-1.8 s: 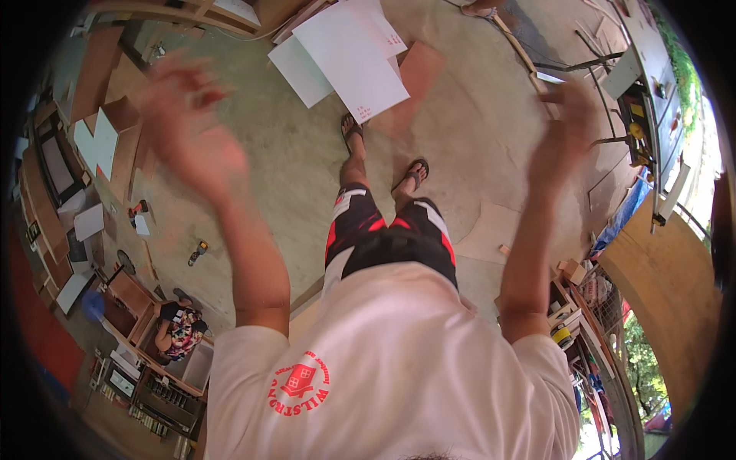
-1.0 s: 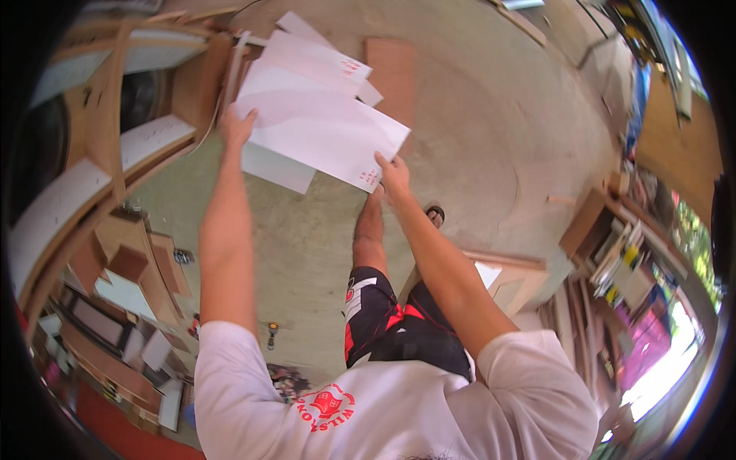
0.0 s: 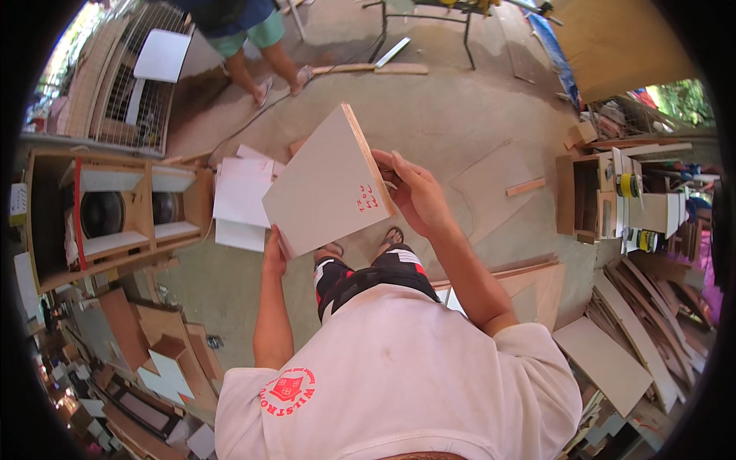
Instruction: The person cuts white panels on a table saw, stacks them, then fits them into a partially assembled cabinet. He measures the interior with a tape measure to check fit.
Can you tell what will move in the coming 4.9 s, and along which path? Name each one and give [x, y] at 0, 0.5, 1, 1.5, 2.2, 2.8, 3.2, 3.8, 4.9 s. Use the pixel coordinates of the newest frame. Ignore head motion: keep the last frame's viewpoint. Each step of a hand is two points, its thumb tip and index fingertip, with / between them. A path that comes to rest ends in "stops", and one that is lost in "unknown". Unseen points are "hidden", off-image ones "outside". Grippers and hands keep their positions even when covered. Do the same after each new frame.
white panel with red writing: [328, 186] [434, 132] [528, 94] [523, 57] [488, 25] outside outside outside outside
left hand: [274, 224]/[285, 224] [339, 137]/[335, 131] [533, 54]/[525, 52] [510, 12]/[512, 16] [442, 16]/[438, 14] outside outside outside outside
right hand: [397, 155]/[370, 153] [525, 160]/[512, 152] [540, 151]/[524, 148] [547, 115]/[535, 115] [530, 46]/[528, 48] [522, 16]/[523, 19] [523, 17]/[529, 22] [510, 15]/outside [505, 3]/outside

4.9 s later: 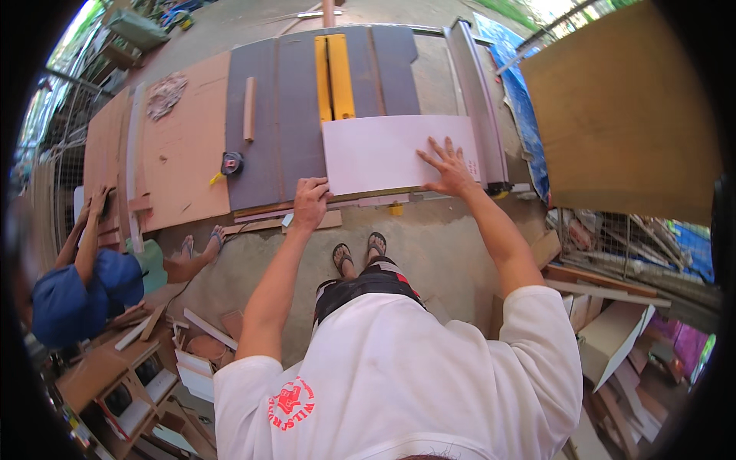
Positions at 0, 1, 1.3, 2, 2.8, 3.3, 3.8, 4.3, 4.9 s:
white panel with red writing: [399, 154] [392, 127] [393, 123] [391, 113] [390, 99] [388, 91] [387, 87] [388, 86] [386, 81]
left hand: [330, 194]/[329, 186] [327, 170]/[325, 162] [325, 165]/[324, 157] [323, 154]/[321, 146] [321, 137]/[319, 130] [320, 128]/[318, 122] [319, 124]/[316, 118] [319, 123]/[316, 117] [319, 118]/[316, 112]

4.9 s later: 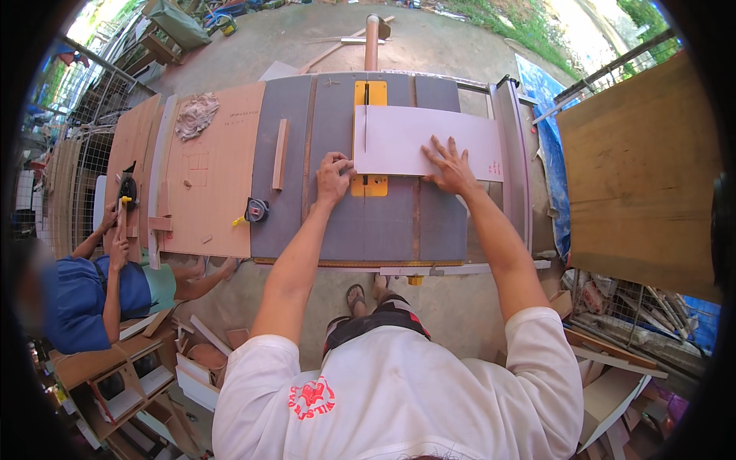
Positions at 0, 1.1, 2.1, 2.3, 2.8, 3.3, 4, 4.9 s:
white panel with red writing: [428, 141] [428, 128] hidden hidden [423, 83] [427, 79] [414, 62] [290, 406]
narrow white offcut strip: hidden hidden [357, 95] [357, 95] [340, 102] [301, 96] stops
left hand: [354, 172]/[351, 164] [354, 154]/[352, 147] [323, 96]/[319, 93] [347, 84]/[337, 77] [346, 74]/[334, 67] [274, 157]/[260, 147] [365, 390]/[368, 394] outside/[302, 445]

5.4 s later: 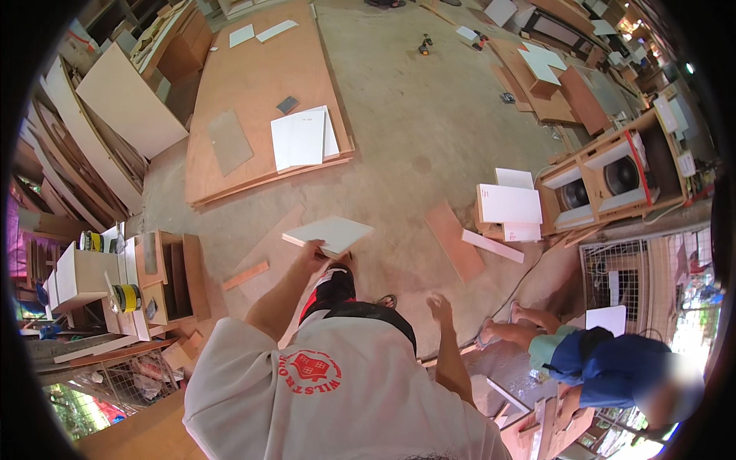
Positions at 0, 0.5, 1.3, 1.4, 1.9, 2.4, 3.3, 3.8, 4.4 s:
white panel with red writing: [330, 235] [292, 146] [312, 143] [312, 143] [312, 143] [312, 143] hidden hidden hidden
white panel with red writing: [509, 204] [509, 204] [509, 204] [509, 204] [511, 208] [522, 202] [426, 288] [364, 417] outside
left hand: [322, 239]/[325, 238] [288, 162]/[293, 169] [393, 193]/[389, 197] [406, 192]/[402, 195] [472, 199]/[468, 190] [494, 184]/[491, 183] [459, 245]/[463, 250] [408, 373]/[420, 382] [400, 439]/[405, 448]
right hand: [423, 302]/[429, 293] [441, 330]/[444, 330] [442, 272]/[443, 273] [454, 256]/[455, 258] [488, 215]/[479, 225] [511, 218]/[497, 225] [379, 323]/[386, 316] [312, 415]/[322, 411] outside/[313, 455]

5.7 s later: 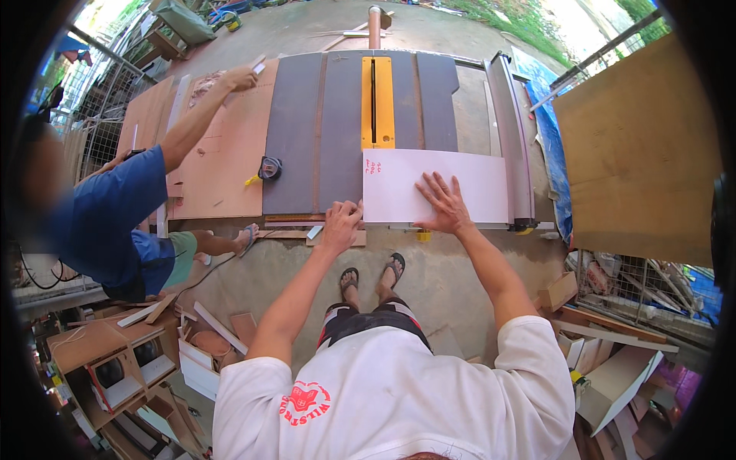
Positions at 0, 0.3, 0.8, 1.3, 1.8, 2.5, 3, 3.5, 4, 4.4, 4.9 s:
white panel with red writing: [435, 186] [434, 172] [432, 157] [433, 150] [432, 140] [431, 127] [430, 120] [429, 115] [430, 108] [429, 101] [435, 87]
left hand: [360, 224]/[363, 207] [362, 207]/[364, 193] [362, 193]/[365, 182] [361, 183]/[364, 171] [359, 170]/[362, 159] [359, 155]/[362, 144] [359, 145]/[361, 134] [358, 139]/[361, 130] [358, 134]/[360, 125] [358, 126]/[361, 116] [356, 103]/[353, 90]
right hand: [416, 227]/[418, 184] [416, 210]/[419, 169] [417, 195]/[419, 155] [416, 185]/[418, 146] [414, 172]/[416, 133] [413, 157]/[415, 119] unknown

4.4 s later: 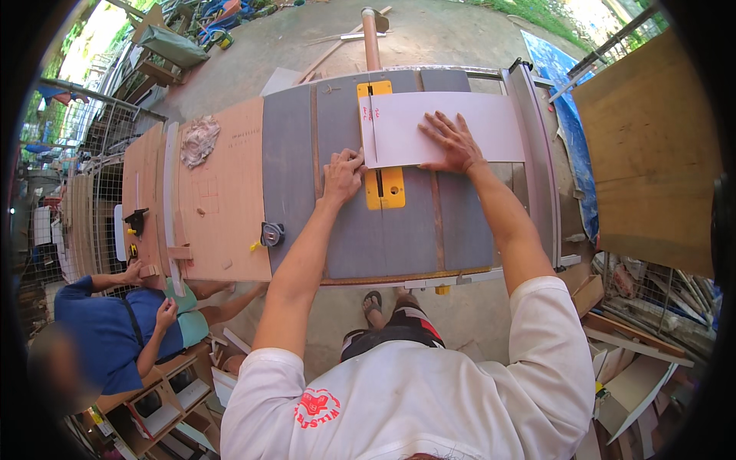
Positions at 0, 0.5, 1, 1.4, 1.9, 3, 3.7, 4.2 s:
white panel with red writing: [442, 129] [447, 111] [439, 86] [433, 67] [421, 71] [318, 438] outside outside
narrow white offcut strip with red marks: hidden [365, 105] [353, 91] hidden hidden hidden hidden hidden
left hand: [363, 168]/[364, 155] [357, 140]/[352, 124] [347, 113]/[331, 102] [297, 102]/[272, 94] [359, 408]/[357, 410] outside/[329, 459] outside [347, 439]/[350, 434]
right hand: [424, 166]/[421, 124] [422, 148]/[420, 107] unknown

